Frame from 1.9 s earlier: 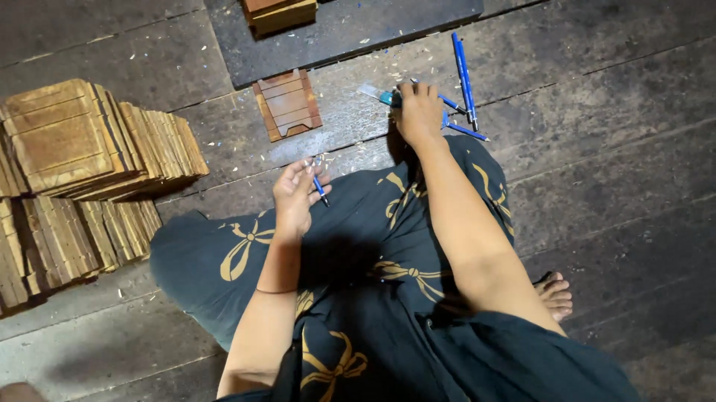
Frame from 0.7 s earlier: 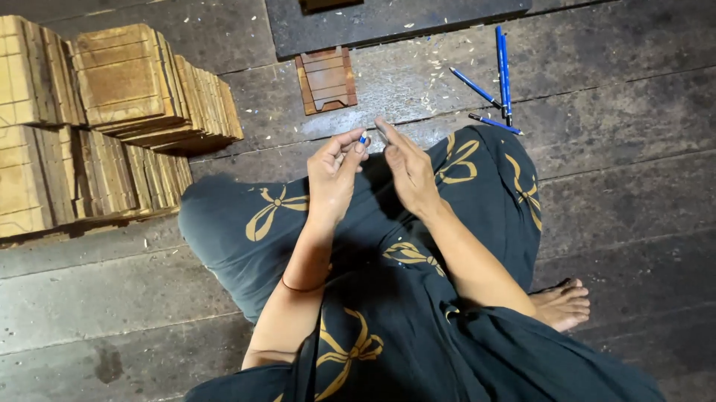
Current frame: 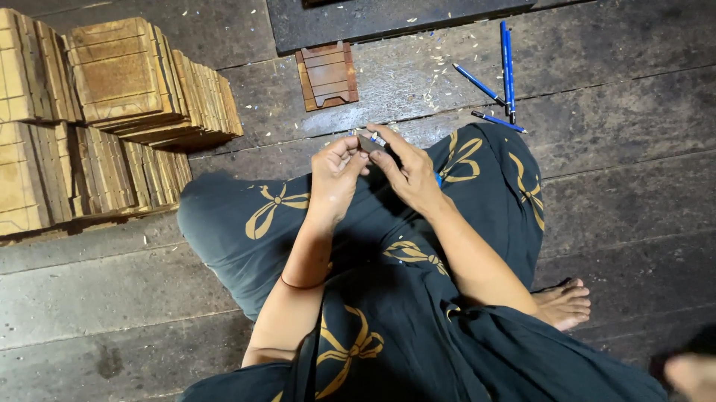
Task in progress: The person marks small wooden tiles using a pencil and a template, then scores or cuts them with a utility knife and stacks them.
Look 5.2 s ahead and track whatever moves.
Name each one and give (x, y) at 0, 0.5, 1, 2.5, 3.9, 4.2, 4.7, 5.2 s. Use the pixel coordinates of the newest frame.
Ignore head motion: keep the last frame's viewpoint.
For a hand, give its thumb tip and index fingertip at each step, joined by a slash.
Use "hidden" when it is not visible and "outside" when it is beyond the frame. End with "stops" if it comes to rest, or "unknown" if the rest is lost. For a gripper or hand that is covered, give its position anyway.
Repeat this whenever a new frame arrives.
short blue pencil: (370, 138) (367, 153) (359, 140) (355, 144) (356, 144) (356, 143) (358, 158) (344, 154)
blue utility knife: (397, 156) (420, 151) (385, 151) (383, 156) (383, 157) (384, 157) (401, 148) (383, 152)
left hand: (366, 151)/(372, 139) (361, 156)/(365, 144) (354, 149)/(352, 134) (357, 157)/(355, 138) (364, 160)/(358, 143) (361, 162)/(357, 143) (359, 171)/(359, 149) (352, 160)/(346, 139)
right hand: (374, 155)/(370, 128) (403, 132)/(393, 122) (361, 148)/(357, 119) (356, 155)/(352, 129) (355, 158)/(352, 130) (357, 156)/(350, 132) (379, 140)/(373, 125) (360, 152)/(357, 127)

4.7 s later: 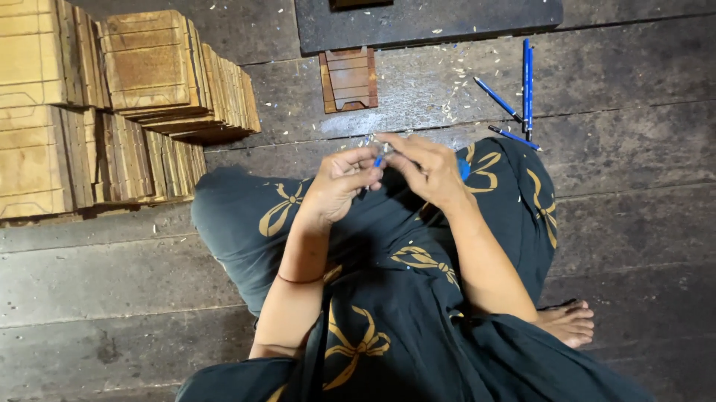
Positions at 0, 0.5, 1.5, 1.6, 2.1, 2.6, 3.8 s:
short blue pencil: (377, 164) (364, 159) (362, 156) (365, 154) (373, 154) (363, 161) (391, 91)
blue utility knife: (423, 159) (404, 161) (425, 141) (416, 145) (403, 162) (448, 136) (439, 112)
left hand: (377, 177)/(379, 155) (372, 166)/(367, 144) (368, 161)/(364, 139) (371, 160)/(367, 138) (376, 164)/(376, 148) (365, 165)/(364, 145) (341, 101)/(341, 81)
right hand: (402, 149)/(396, 133) (381, 159)/(380, 133) (411, 130)/(404, 110) (398, 139)/(391, 114) (375, 157)/(369, 134) (422, 115)/(416, 97) (394, 98)/(394, 90)

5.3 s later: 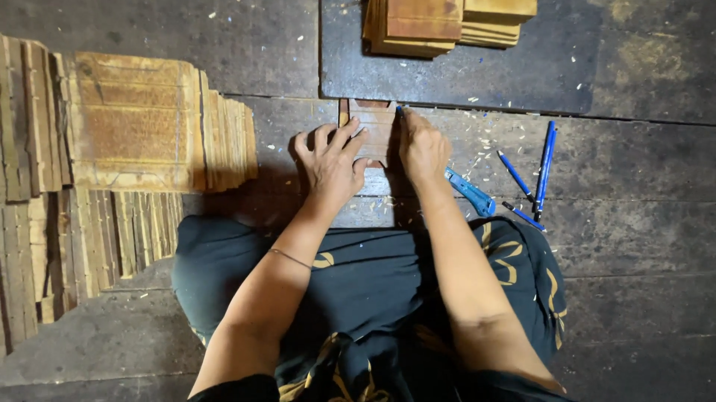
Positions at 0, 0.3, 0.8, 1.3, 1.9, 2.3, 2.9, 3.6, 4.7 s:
short blue pencil: (399, 112) hidden hidden hidden hidden hidden hidden (363, 101) hidden
left hand: (366, 161)/(365, 135) (365, 161)/(366, 136) (354, 118)/(351, 73) (364, 118)/(352, 13) (375, 122)/(352, 21) (372, 122)/(350, 20) (353, 119)/(321, 27) (362, 119)/(313, 40) (335, 129)/(317, 41)
right hand: (405, 124)/(403, 116) (399, 199)/(399, 197) (361, 193)/(364, 166) (343, 154)/(343, 153) (354, 196)/(354, 179) (338, 157)/(344, 136) (374, 199)/(374, 190) (372, 102)/(369, 104) (376, 116)/(377, 107)

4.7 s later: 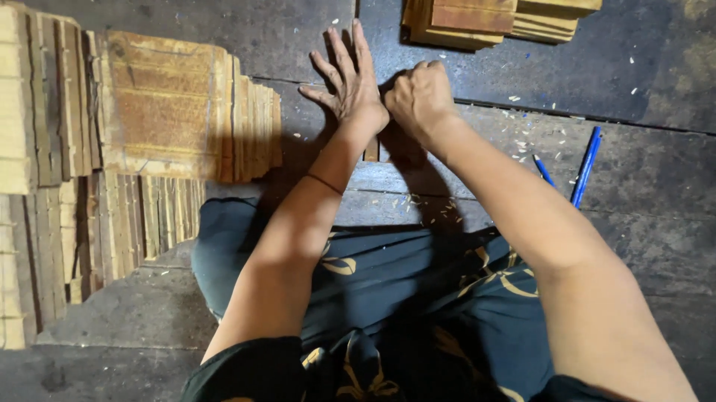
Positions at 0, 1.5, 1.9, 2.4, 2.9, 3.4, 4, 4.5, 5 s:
short blue pencil: hidden (391, 163) (396, 162) (402, 161) (407, 161) (441, 122) (488, 161) stops
notched grey template: (403, 126) (403, 126) (403, 126) (403, 126) (403, 126) (401, 123) (452, 147) stops
reddish-brown wooden tile: (375, 145) (375, 145) (375, 145) (375, 145) (375, 145) (375, 145) (397, 157) (368, 207) (127, 161)
left hand: (362, 119)/(352, 24) (392, 143)/(394, 110) (390, 143)/(394, 109) (392, 143)/(394, 110) (390, 145)/(394, 110) (378, 135)/(382, 114) (422, 163)/(393, 110) (386, 205)/(376, 143) (232, 165)/(162, 99)
right hand: (407, 108)/(408, 99) (397, 185)/(397, 163) (414, 195)/(416, 181) (389, 191)/(385, 181) (408, 185)/(409, 164) (387, 152)/(433, 124) (428, 168)/(480, 154) (424, 167)/(481, 152) (429, 164)/(484, 151)

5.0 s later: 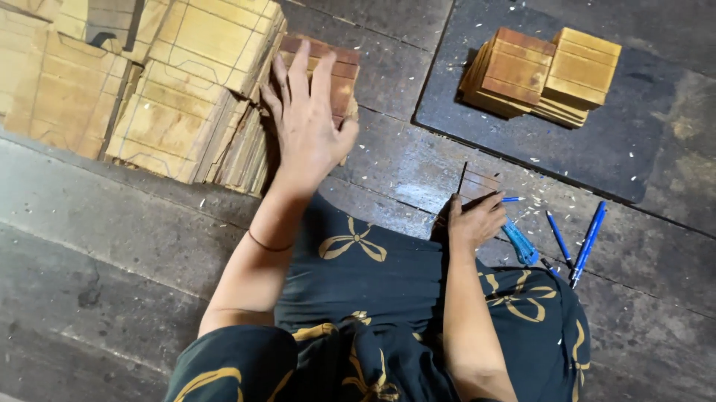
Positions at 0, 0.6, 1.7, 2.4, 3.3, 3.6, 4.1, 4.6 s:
short blue pencil: (508, 200) (511, 198) (511, 193) (516, 196) (465, 178) (465, 177) (474, 169) (471, 156)
notched grey template: (480, 189) (478, 190) (477, 188) (486, 182) (442, 163) stops
reddish-brown wooden tile: (319, 78) (311, 80) (304, 83) stops
left hand: (349, 116)/(335, 63) (375, 103)/(374, 77) (441, 196)/(466, 142) (434, 191)/(446, 172) (423, 191)/(430, 151) (423, 187)/(432, 154) (435, 184)/(440, 151) (433, 179)/(441, 157)
right hand: (459, 198)/(506, 194) (459, 198)/(505, 193) (458, 198)/(505, 189) (462, 191)/(511, 190) (434, 193)/(459, 176) (443, 192)/(456, 176) (470, 178)/(485, 167) (474, 162)/(473, 156)

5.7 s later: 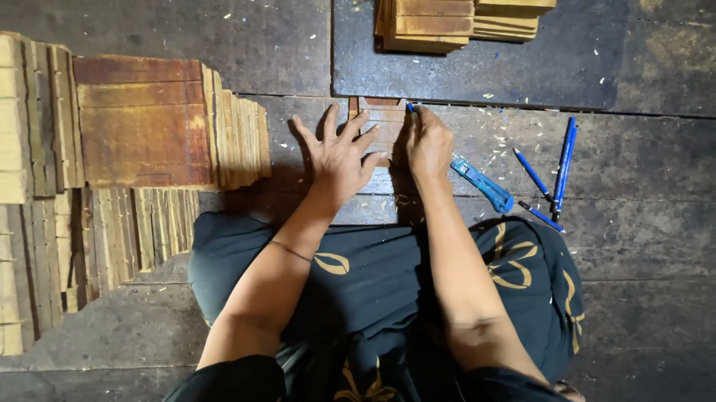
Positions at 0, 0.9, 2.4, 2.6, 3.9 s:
short blue pencil: (412, 109) (410, 108) hidden hidden (402, 162)
left hand: (379, 156)/(378, 131) (372, 151)/(377, 131) (354, 98)/(370, 30) (360, 103)/(371, 30) (347, 108)/(369, 78)
right hand: (415, 117)/(412, 110) (414, 115)/(410, 107) (348, 135)/(347, 133) (345, 146)/(348, 133) (418, 181)/(410, 162)

